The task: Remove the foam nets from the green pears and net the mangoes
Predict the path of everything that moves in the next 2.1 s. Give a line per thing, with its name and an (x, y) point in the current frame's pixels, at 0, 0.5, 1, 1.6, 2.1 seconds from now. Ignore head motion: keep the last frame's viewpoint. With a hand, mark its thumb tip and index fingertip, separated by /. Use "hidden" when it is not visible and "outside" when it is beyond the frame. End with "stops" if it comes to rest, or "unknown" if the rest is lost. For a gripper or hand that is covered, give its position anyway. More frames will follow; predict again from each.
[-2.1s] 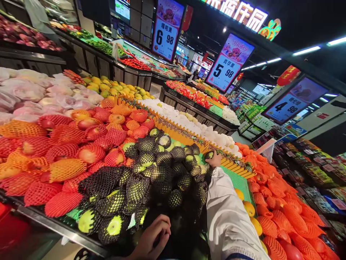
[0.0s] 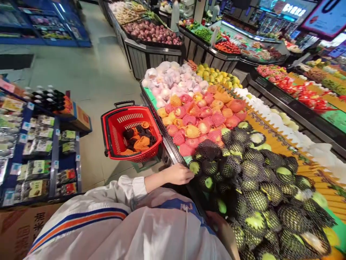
bunch of black foam nets: (131, 135) (131, 135) (131, 135) (145, 135) (143, 138)
left hand: (190, 178)/(188, 178) (148, 133)/(146, 131) unknown
right hand: (208, 217)/(204, 213) (175, 172)/(173, 169) (171, 164)/(168, 161) (166, 160)/(163, 156) (165, 157)/(163, 156)

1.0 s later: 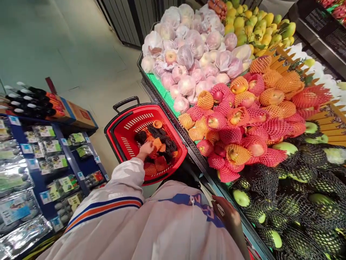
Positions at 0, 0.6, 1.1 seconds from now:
bunch of black foam nets: (160, 139) (162, 142) (161, 146)
right hand: (215, 203)/(210, 199) (208, 197)/(203, 192) (205, 195)/(201, 190)

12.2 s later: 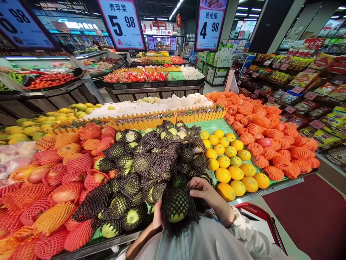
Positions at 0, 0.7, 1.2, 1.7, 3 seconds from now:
green pear in black foam net: (177, 207) (175, 200) (184, 198) (179, 203) hidden
right hand: (188, 194)/(190, 190) (179, 222)/(175, 183) (181, 216)/(182, 185) (177, 227)/(178, 191) unknown

